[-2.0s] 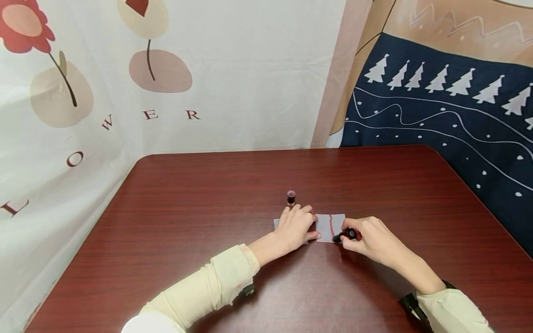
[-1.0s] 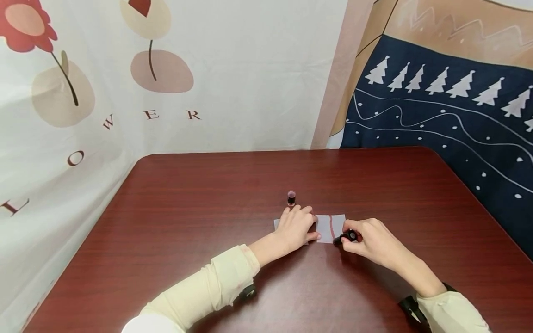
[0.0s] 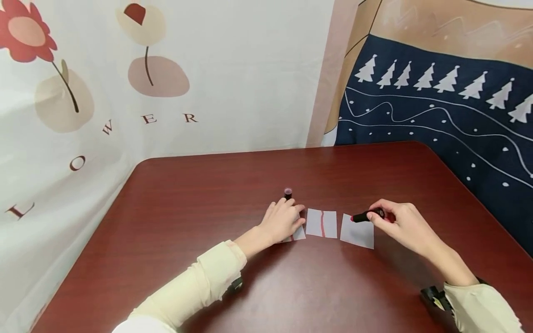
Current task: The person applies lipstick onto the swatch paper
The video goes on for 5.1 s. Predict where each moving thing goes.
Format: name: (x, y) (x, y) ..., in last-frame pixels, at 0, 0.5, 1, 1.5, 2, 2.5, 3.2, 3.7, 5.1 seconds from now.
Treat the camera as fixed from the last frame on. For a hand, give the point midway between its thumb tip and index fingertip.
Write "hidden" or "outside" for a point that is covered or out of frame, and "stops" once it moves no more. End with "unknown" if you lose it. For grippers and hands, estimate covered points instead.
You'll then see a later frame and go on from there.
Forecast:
black lipstick tube: (367, 216) (383, 210) (390, 213) (388, 216) (374, 214) (373, 209) (371, 209) (374, 209) (372, 214)
left hand: (299, 216) (332, 224) (349, 221) (352, 228) (347, 229) stops
right hand: (363, 215) (378, 210) (382, 212) (380, 216) (368, 216) (365, 209) (360, 208) (361, 207) (361, 214)

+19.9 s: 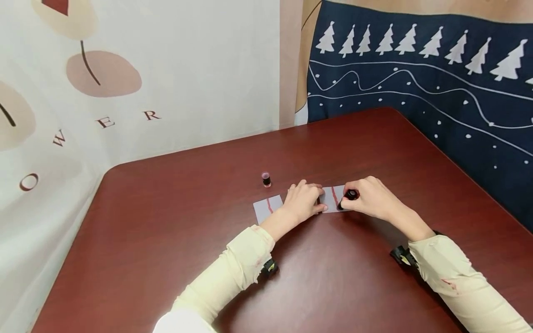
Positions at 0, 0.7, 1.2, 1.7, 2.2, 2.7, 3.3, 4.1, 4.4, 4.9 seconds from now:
right hand: (339, 201) (339, 202) (340, 202) (340, 201) (340, 202) (340, 202) (340, 203) (339, 203) (340, 201) (342, 189)

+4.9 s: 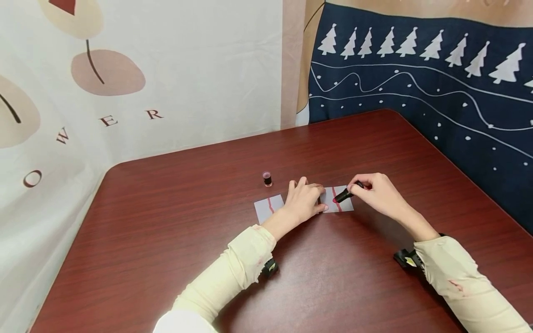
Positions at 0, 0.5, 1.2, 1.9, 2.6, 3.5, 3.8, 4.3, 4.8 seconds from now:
black lipstick tube: (348, 192) (350, 174) (339, 169) (327, 170) (325, 172) (329, 175) (330, 176) (329, 177) (334, 179)
left hand: (321, 201) (321, 200) (333, 163) (323, 160) (320, 163) (320, 165) (321, 165) stops
right hand: (343, 189) (350, 175) (340, 171) (327, 175) (327, 182) (331, 183) (333, 186) stops

